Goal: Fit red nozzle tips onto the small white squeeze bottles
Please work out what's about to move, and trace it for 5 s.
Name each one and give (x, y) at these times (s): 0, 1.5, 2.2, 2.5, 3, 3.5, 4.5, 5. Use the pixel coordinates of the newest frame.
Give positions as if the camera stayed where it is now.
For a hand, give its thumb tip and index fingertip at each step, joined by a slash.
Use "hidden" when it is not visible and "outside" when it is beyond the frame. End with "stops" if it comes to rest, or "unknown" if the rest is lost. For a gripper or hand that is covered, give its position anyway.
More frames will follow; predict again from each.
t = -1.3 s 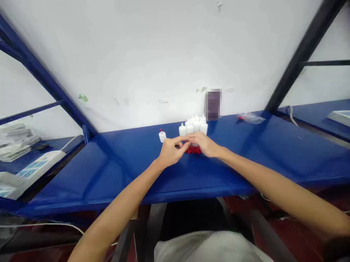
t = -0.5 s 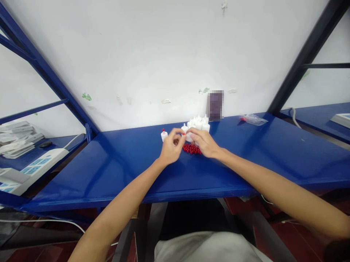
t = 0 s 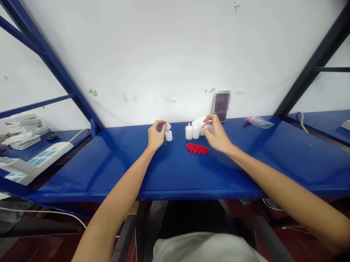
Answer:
stack of white nozzle caps: (208, 129) (207, 137) (202, 137) (205, 137) (210, 137) (206, 136) (202, 141) (201, 138)
left hand: (165, 125)/(166, 123) (181, 138)/(187, 138) (185, 147)/(189, 146) (186, 146)/(188, 146) (186, 145)/(194, 141) (188, 145)/(190, 145) (197, 142)/(200, 143) (194, 136)/(196, 135)
right hand: (205, 130)/(203, 123) (205, 128)/(208, 129) (200, 130)/(202, 130) (201, 129)/(202, 129) (206, 131)/(204, 133) (201, 135)/(200, 137) (193, 140)/(194, 146) (195, 136)/(195, 142)

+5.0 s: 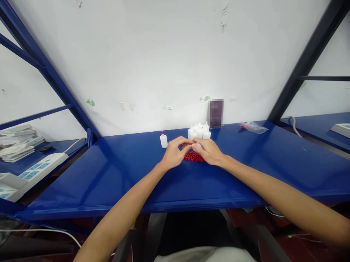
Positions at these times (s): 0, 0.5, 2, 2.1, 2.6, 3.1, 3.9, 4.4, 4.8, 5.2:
stack of white nozzle caps: (198, 146) (207, 143) (203, 148) (203, 148) (206, 146) (205, 147) (204, 148) (205, 148) (203, 150) (204, 146)
white nozzle cap: hidden hidden hidden hidden (180, 139) (176, 142) (171, 146) stops
left hand: (191, 144)/(192, 144) (159, 128)/(161, 127) (200, 146)/(202, 142) (200, 147)/(204, 143) (179, 137)/(179, 138) (179, 149)/(182, 146) (186, 158)/(186, 157) (192, 146)/(192, 146) (198, 152)/(201, 150) (180, 138)/(180, 137)
right hand: (192, 144)/(193, 150) (195, 145)/(203, 147) (196, 142)/(204, 153) (197, 143)/(202, 152) (203, 139)/(204, 149) (201, 142)/(199, 148) (202, 143)/(203, 152) (202, 142)/(202, 153) (196, 149)/(201, 158) (197, 142)/(196, 145)

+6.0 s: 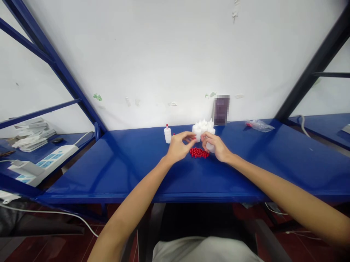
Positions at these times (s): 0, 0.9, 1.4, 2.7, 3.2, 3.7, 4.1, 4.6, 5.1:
left hand: (196, 140)/(197, 136) (203, 150)/(206, 149) (172, 129)/(172, 130) (188, 152)/(191, 149) (188, 152)/(191, 151) (195, 142)/(196, 141) (199, 145)/(201, 143) stops
right hand: (205, 139)/(203, 142) (201, 146)/(198, 143) (199, 143)/(204, 143) (205, 141)/(200, 143) (205, 143)/(201, 140) (204, 146)/(201, 142) (201, 144)/(199, 141) stops

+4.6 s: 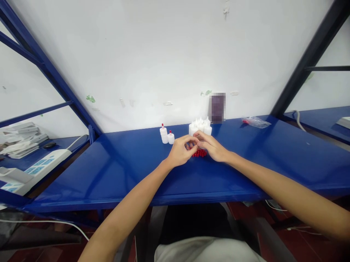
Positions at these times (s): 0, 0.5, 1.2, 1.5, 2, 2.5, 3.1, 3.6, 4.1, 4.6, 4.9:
stack of white nozzle caps: hidden (208, 132) (208, 132) (208, 132) (208, 131) (210, 137) (203, 142) (204, 143) (206, 140) (208, 137) (210, 135)
white nozzle cap: hidden hidden hidden hidden hidden hidden hidden hidden (188, 135) (171, 127) (171, 130)
left hand: (197, 146)/(200, 145) (198, 144)/(200, 143) (169, 130)/(170, 128) (170, 131)/(170, 127) (189, 141)/(191, 141) (188, 140)/(188, 139) (196, 142)/(196, 140) (196, 146)/(201, 143) (184, 134)/(183, 133) (170, 127)/(169, 126) (169, 127)/(169, 127)
right hand: (198, 143)/(194, 143) (197, 142)/(193, 139) (213, 120)/(213, 119) (210, 121)/(208, 119) (208, 124)/(206, 122) (207, 130)/(208, 133) (199, 144)/(198, 144) (195, 144)/(198, 148) (197, 138)/(204, 147) (199, 135)/(203, 145) (200, 133)/(206, 141)

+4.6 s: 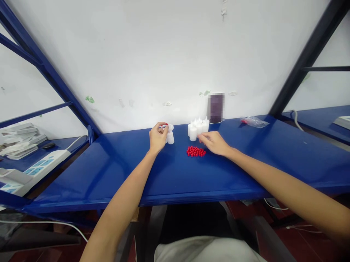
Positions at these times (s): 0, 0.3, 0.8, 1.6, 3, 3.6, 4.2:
left hand: (169, 127)/(168, 126) (169, 127)/(169, 127) (187, 151)/(189, 149) (185, 153)/(191, 149) (188, 151)/(190, 149) (189, 150)/(190, 150) (191, 151)/(191, 151)
right hand: (198, 135)/(202, 144) (199, 133)/(206, 141) (206, 129)/(205, 139) (201, 132)/(200, 139) (199, 134)/(199, 141) stops

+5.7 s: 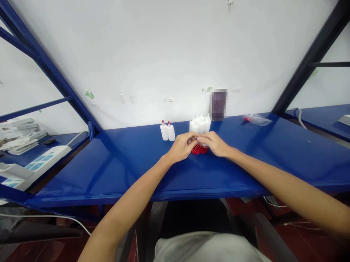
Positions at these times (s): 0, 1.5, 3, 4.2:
left hand: (198, 141)/(201, 139) (201, 141)/(203, 139) (165, 136)/(163, 138) (201, 142)/(202, 142)

